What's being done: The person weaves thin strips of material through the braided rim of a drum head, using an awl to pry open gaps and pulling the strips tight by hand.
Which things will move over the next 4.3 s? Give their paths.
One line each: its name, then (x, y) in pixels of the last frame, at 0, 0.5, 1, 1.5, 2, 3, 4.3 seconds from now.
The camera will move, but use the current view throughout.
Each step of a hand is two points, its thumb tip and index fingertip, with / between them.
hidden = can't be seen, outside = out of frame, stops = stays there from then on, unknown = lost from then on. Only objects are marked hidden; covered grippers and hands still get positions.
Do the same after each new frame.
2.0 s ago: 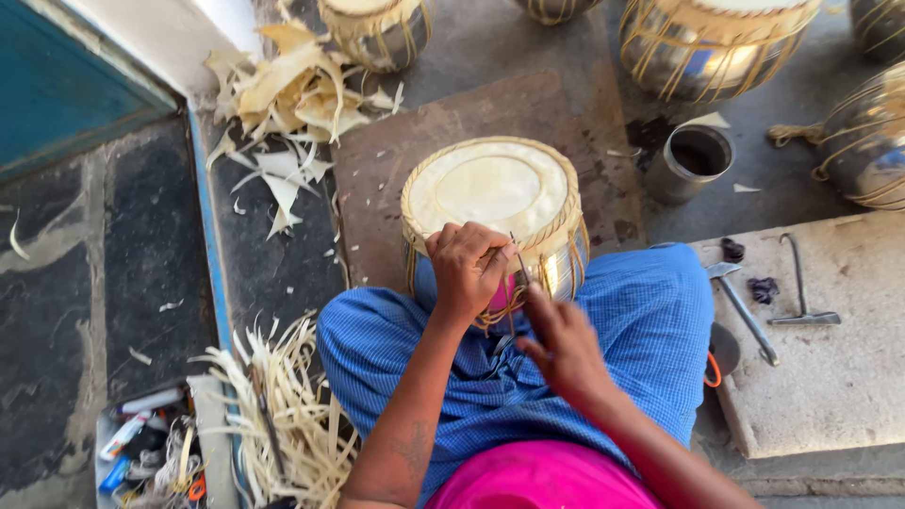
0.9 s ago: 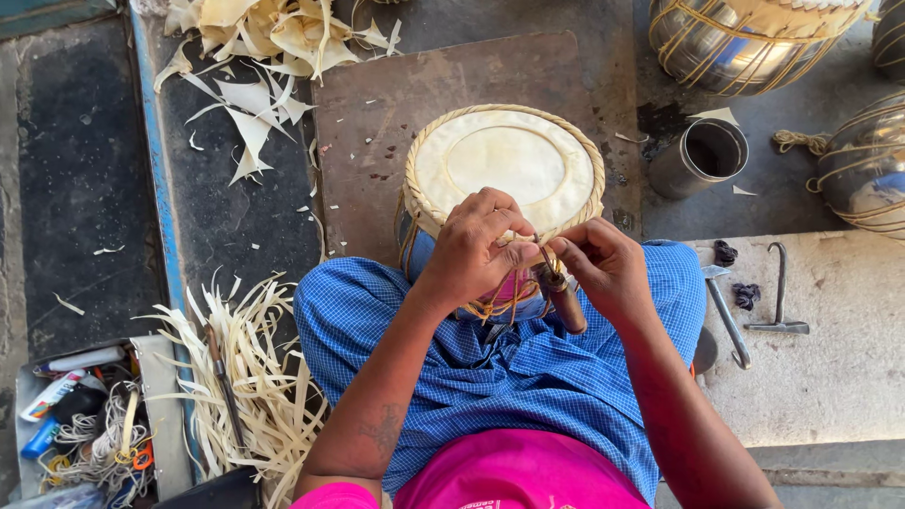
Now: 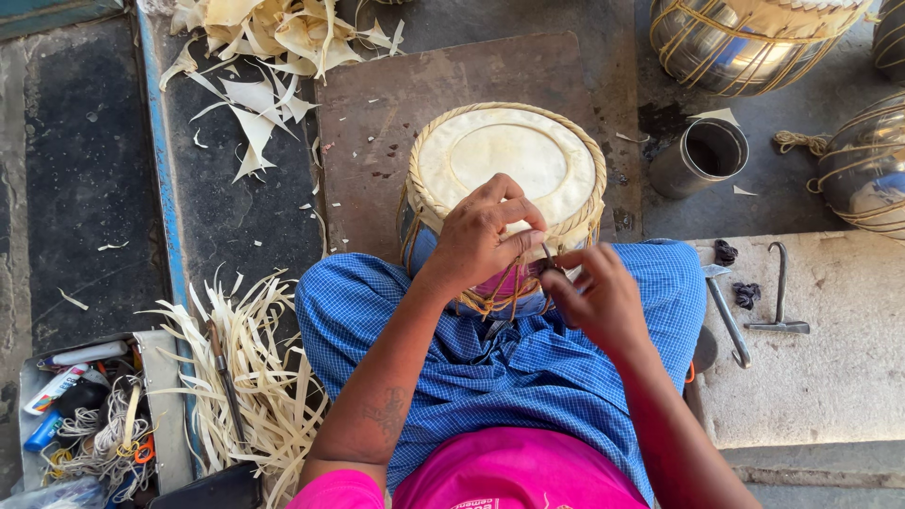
small drum with braided rim: (503, 195) (502, 192) (503, 192) (501, 187) (492, 189) (512, 196) (541, 236)
wooden-handled awl: (554, 271) (541, 295) (543, 295) (555, 305) (599, 294) (667, 278) (659, 226)
left hand: (544, 236)/(538, 227) (529, 231)/(513, 228) (547, 228)/(526, 223) (534, 249)/(523, 215) (513, 232)/(516, 207) (541, 282)/(537, 272) (500, 265)/(498, 246)
right hand: (546, 281)/(563, 267) (530, 299)/(548, 280) (531, 302)/(543, 271) (541, 300)/(536, 286) (575, 297)/(585, 283) (667, 297)/(667, 277) (605, 256)/(625, 219)

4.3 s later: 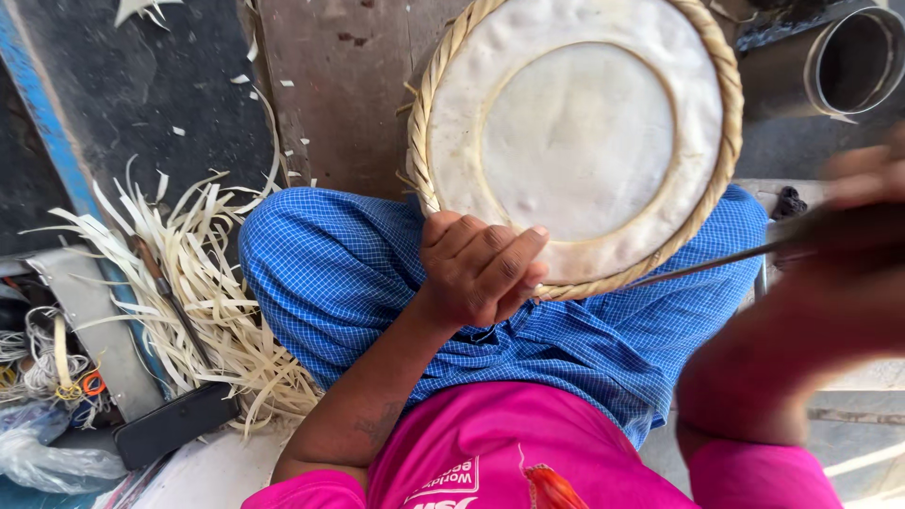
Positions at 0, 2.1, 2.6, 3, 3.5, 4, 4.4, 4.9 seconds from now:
small drum with braided rim: (573, 148) (585, 125) stops
wooden-handled awl: (799, 240) hidden hidden hidden (654, 228) stops
thin pale hide strip: hidden hidden (191, 217) outside (207, 458) outside outside outside
left hand: (543, 266)/(542, 229) (248, 216)/(246, 221) (212, 229)/(197, 224) outside outside outside (622, 419)/(627, 390) (627, 388)/(629, 366)

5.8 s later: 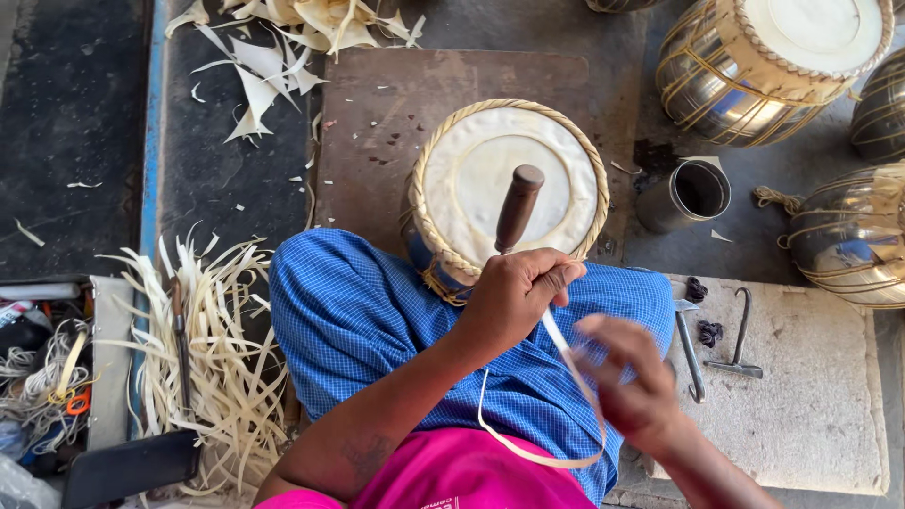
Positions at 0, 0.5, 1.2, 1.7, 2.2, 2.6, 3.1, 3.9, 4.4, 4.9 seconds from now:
wooden-handled awl: (516, 212) (516, 212) (516, 212) (516, 212) (516, 212) (516, 212) (507, 212) (516, 217) (521, 229) (520, 327)
thin pale hide strip: (573, 370) (539, 309) (373, 376) (398, 408) (394, 391) (394, 390) (390, 386) (374, 386) (368, 384) (620, 207)
left hand: (576, 272)/(579, 270) (508, 338)/(500, 335) (484, 338)/(481, 333) (471, 295)/(468, 291) (486, 283)/(482, 282) (489, 282)/(487, 277) (490, 283)/(486, 280) (490, 288)/(481, 285) (483, 291)/(511, 275) (487, 288)/(511, 279)
right hand: (588, 356)/(572, 341) (632, 278)/(634, 291) (512, 321)/(523, 336) (501, 275)/(501, 274) (501, 274)/(509, 271) (499, 274)/(507, 270) (525, 183)/(553, 146) (539, 177)/(524, 174) (531, 192)/(526, 179) (707, 133)/(686, 137)

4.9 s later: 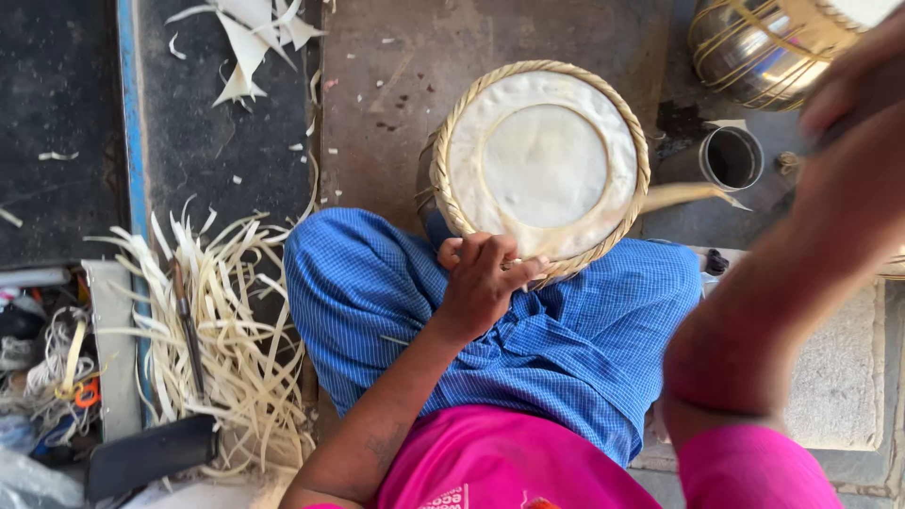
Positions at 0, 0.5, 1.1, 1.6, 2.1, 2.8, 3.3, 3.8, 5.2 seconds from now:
wooden-handled awl: (554, 315) (540, 387) (540, 387) (540, 387) (540, 387) (548, 385) (875, 208) (807, 159) (529, 194)
thin pale hide strip: (679, 194) (573, 201) (658, 164) (670, 183) (652, 171) (583, 132) stops
left hand: (519, 271)/(548, 265) (503, 316)/(485, 289) (515, 275)/(526, 285) (520, 272)/(524, 281) (526, 271)/(530, 280) (521, 264)/(520, 254) (558, 257)/(549, 245) (544, 256)/(534, 251) (517, 236)/(519, 219)
right hand: (820, 123)/(786, 124) (551, 332)/(552, 312) (578, 259)/(592, 236) (574, 238)/(568, 242) (562, 237)/(561, 238) (541, 404)/(530, 369) (844, 220)/outside (817, 161)/(836, 160) (533, 174)/(535, 195)

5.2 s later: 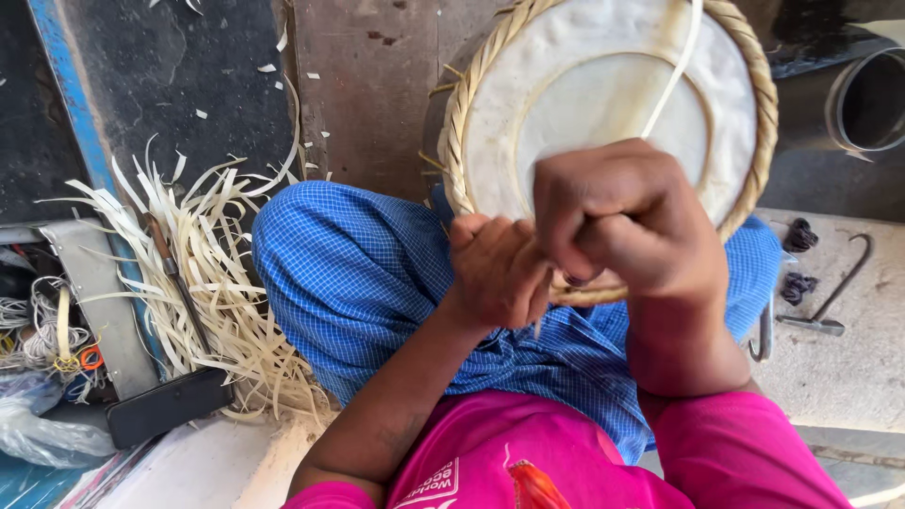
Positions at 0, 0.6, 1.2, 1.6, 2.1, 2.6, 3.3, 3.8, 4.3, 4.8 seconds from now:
wooden-handled awl: (577, 271) (672, 236) (599, 230) (653, 215) stops
thin pale hide strip: hidden hidden (95, 298) (11, 466) (450, 345) outside (788, 100) (893, 212) (699, 461) outside
left hand: (550, 253)/(555, 231) (217, 215)/(214, 212) (72, 285)/(59, 283) (22, 476)/outside (329, 401)/(270, 413) (697, 451)/(722, 412) (647, 385)/(651, 360) (700, 401)/(698, 386) (855, 350)/(831, 338) (663, 389)/(656, 382)
right hand: (585, 211)/(585, 242) (621, 236)/(621, 237) (582, 310)/(582, 296) (294, 478)/(255, 416) (661, 354)/(656, 325) outside (838, 81)/(832, 74) (893, 167)/outside (763, 394)/(793, 394) (896, 380)/(882, 385)

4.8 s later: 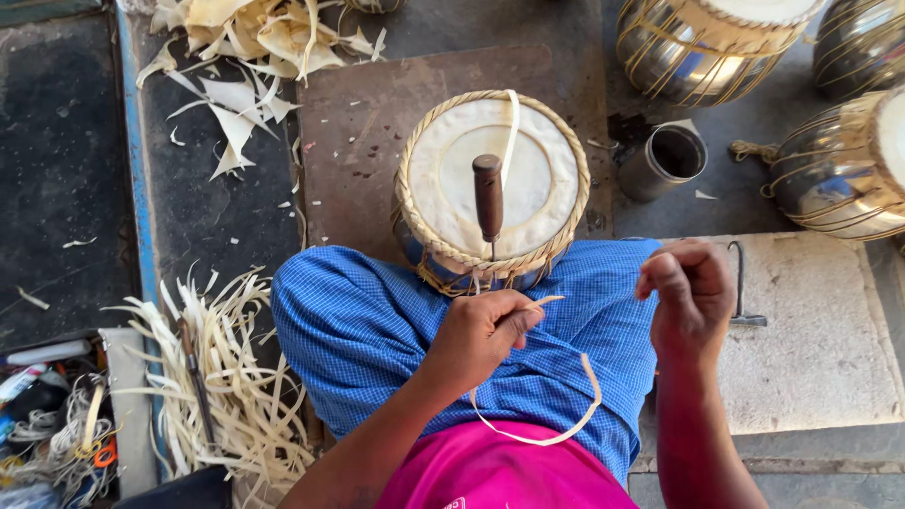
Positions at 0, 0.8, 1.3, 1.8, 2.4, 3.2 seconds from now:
thin pale hide strip: (537, 440) (541, 299) (385, 414) (383, 390) stops
left hand: (539, 318)/(539, 320) (435, 365)/(437, 373) (517, 350)/(518, 322) (499, 292)/(496, 285) (494, 287)/(488, 284) (497, 278)/(486, 271)
right hand: (653, 264)/(651, 272) (663, 238)/(656, 244) (521, 337)/(517, 331) (471, 179)/(483, 150) (464, 163)/(469, 153) (503, 163)/(498, 155)

